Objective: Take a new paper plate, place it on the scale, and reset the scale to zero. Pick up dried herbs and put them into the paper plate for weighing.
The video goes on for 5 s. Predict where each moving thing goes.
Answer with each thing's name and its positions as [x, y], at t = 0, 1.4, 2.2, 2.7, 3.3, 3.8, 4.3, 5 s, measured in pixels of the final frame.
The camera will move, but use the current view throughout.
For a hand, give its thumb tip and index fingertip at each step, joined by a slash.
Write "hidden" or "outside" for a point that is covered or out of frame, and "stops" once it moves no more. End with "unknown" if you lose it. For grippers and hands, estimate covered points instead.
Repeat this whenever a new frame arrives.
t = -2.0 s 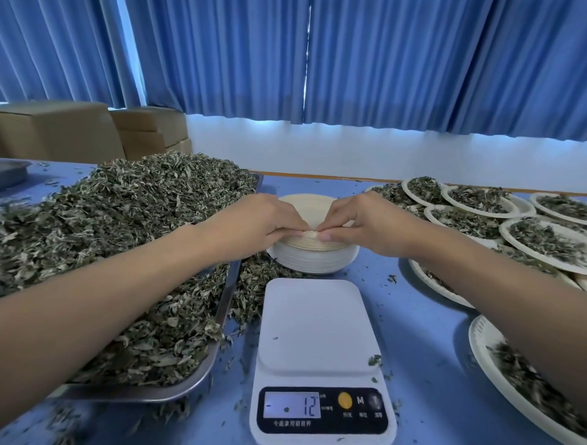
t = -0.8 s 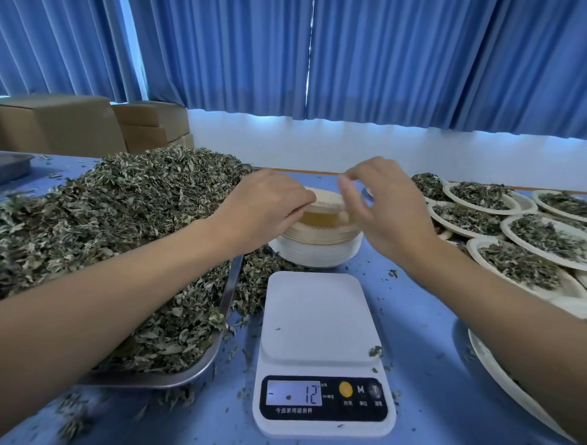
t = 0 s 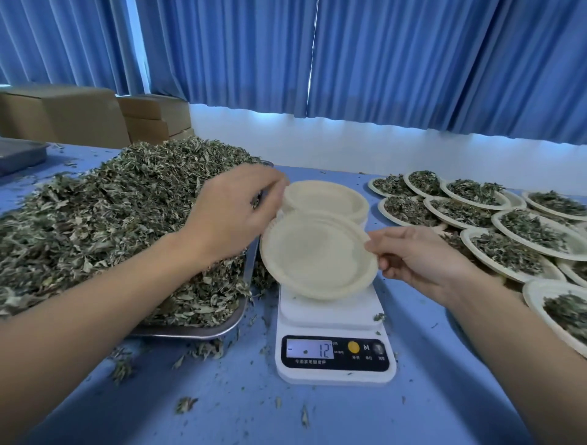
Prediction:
beige paper plate: [318, 255] [331, 281] stops
handful of dried herbs: hidden [229, 273] [231, 209] [332, 269] [326, 270] stops
left hand: [281, 181]/[284, 186] [215, 292]/[240, 256] [240, 224]/[241, 206] [336, 281]/[338, 250] [243, 264]/[255, 249] [231, 268]/[240, 259] [218, 200]/[207, 174] [238, 252]/[244, 218]
right hand: [364, 250]/[358, 247] [398, 250]/[387, 268] [391, 251]/[382, 272] [387, 253]/[380, 274] [387, 252]/[379, 270] [382, 254]/[382, 281] [382, 251]/[383, 277] [382, 253]/[385, 282]

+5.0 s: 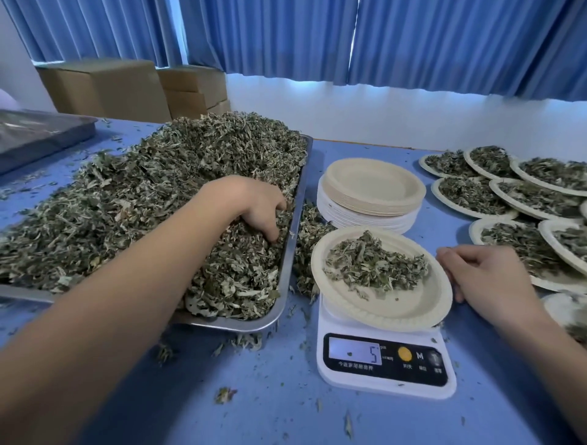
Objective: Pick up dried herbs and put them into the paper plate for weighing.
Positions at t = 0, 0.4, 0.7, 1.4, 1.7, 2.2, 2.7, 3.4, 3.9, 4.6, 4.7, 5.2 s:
handful of dried herbs: hidden hidden [274, 201] [307, 175] [378, 194] [376, 249] [379, 258] [379, 258] hidden hidden hidden hidden
left hand: [277, 235]/[283, 199] [275, 228]/[283, 202] [271, 216]/[275, 190] [309, 186]/[308, 175] [372, 211]/[369, 204] [359, 228]/[368, 218] [345, 205]/[349, 197] [277, 205]/[280, 198] [399, 255]/[400, 234] [252, 223]/[246, 201] [264, 216]/[264, 197] [281, 190]/[288, 192]
right hand: [441, 247]/[443, 280] [446, 244]/[434, 262] [450, 246]/[440, 266] [452, 246]/[443, 267] [452, 246]/[442, 266] [453, 245]/[444, 266] [452, 245]/[443, 265] [438, 231]/[428, 227] [475, 220]/[455, 232] [474, 220]/[455, 238] [472, 220]/[452, 237] [478, 221]/[456, 236]

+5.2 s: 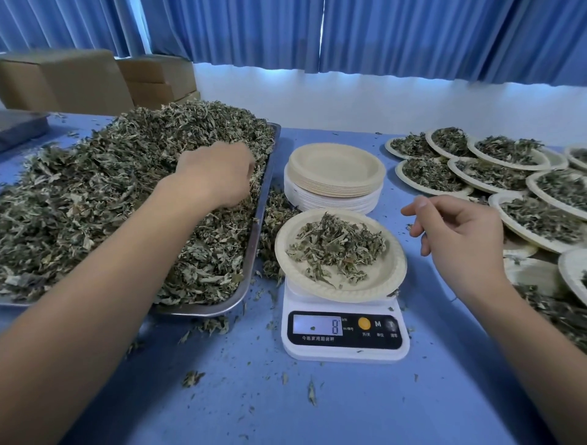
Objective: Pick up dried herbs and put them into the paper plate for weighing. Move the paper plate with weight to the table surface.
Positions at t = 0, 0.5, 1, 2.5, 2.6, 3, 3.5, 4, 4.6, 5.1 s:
beige paper plate: [340, 255] [340, 255] [340, 255] [340, 255] [340, 255] [340, 255] [344, 261] [495, 201] outside outside
pinch of dried herbs: hidden hidden hidden [354, 214] [347, 204] [225, 187] hidden hidden hidden hidden
left hand: [243, 178]/[252, 179] [266, 258]/[292, 217] [282, 202]/[285, 197] [348, 204]/[354, 203] [340, 197]/[347, 191] [223, 190]/[227, 179] [309, 236]/[313, 215] [435, 182]/[432, 177] [562, 140]/[559, 137] [534, 149]/[544, 147]
right hand: [426, 195]/[408, 211] [423, 197]/[406, 213] [426, 196]/[408, 211] [432, 192]/[413, 209] [434, 192]/[415, 210] [431, 193]/[411, 211] [389, 237]/[387, 235] [540, 181]/[537, 184] outside outside

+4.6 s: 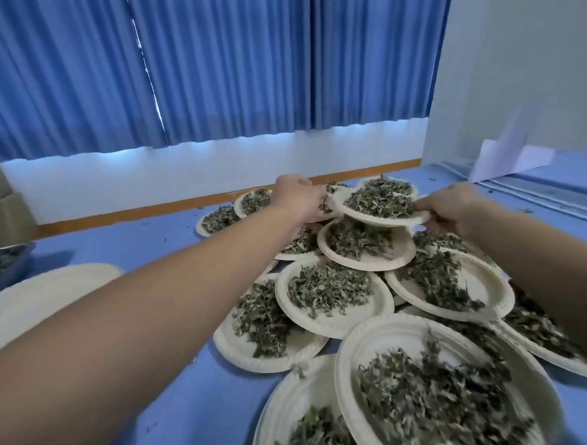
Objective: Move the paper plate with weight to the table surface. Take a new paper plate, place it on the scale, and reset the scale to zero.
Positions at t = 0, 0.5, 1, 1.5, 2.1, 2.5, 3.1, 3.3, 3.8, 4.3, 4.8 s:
beige paper plate: [379, 206] [373, 194] [367, 193] [349, 201] stops
beige paper plate: [50, 295] [50, 295] [50, 295] [50, 295] [50, 295] [22, 318] outside outside [39, 357] outside outside
left hand: [321, 194]/[318, 192] [320, 198]/[329, 193] [314, 201]/[328, 192] [114, 236]/[155, 230] outside outside outside outside outside outside outside
right hand: [413, 209]/[421, 211] [404, 195]/[405, 195] [402, 183]/[402, 190] [143, 243]/[137, 264] outside outside outside outside [68, 350]/[55, 377] [59, 400]/[82, 416] [107, 364]/[122, 369]

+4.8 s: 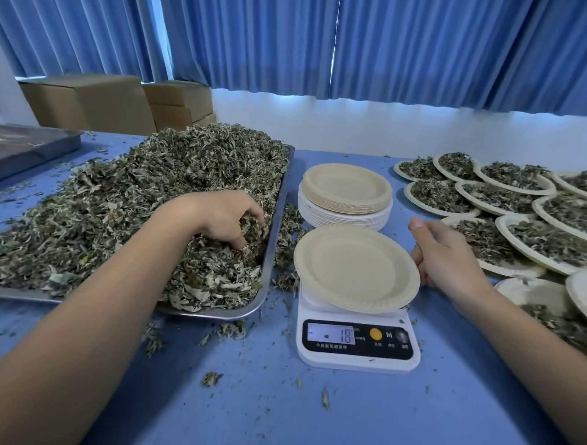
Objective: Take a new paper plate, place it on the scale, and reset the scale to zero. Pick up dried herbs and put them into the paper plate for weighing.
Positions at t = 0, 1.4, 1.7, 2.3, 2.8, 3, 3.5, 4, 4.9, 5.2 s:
handful of dried herbs: [251, 229] [312, 183] [342, 255] [342, 255] [342, 255] [342, 255] [342, 255] hidden hidden hidden
handful of dried herbs: hidden hidden hidden hidden [265, 217] [257, 198] [336, 188] [368, 266] stops
left hand: [243, 244]/[263, 221] [315, 192]/[312, 168] [343, 209]/[342, 194] [252, 237]/[254, 218] [263, 230]/[262, 216] [256, 204]/[259, 186] [345, 204]/[342, 181] [314, 190]/[324, 195] [290, 253]/[296, 239] [290, 241]/[284, 235]

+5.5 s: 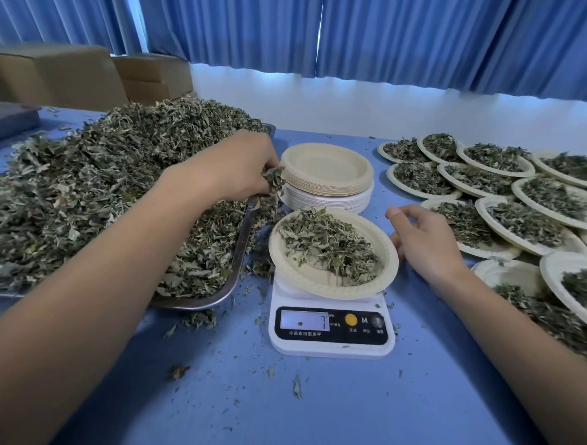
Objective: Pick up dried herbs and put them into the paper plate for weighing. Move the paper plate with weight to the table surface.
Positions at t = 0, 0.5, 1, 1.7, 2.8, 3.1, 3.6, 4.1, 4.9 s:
beige paper plate: [334, 252] [334, 252] [334, 253] [438, 217] outside outside outside outside hidden
pinch of dried herbs: [272, 182] [257, 189] hidden hidden hidden hidden hidden hidden hidden
left hand: [264, 188]/[259, 186] [248, 189]/[249, 186] [297, 210]/[282, 221] [398, 184]/[389, 185] outside outside [558, 177]/[567, 187] [357, 172]/[359, 182] [317, 185]/[327, 181]
right hand: [392, 206]/[386, 217] [392, 206]/[382, 225] [374, 219]/[377, 236] [493, 206]/[495, 212] outside outside outside/[585, 176] [374, 175]/[361, 178] [339, 182]/[347, 193]

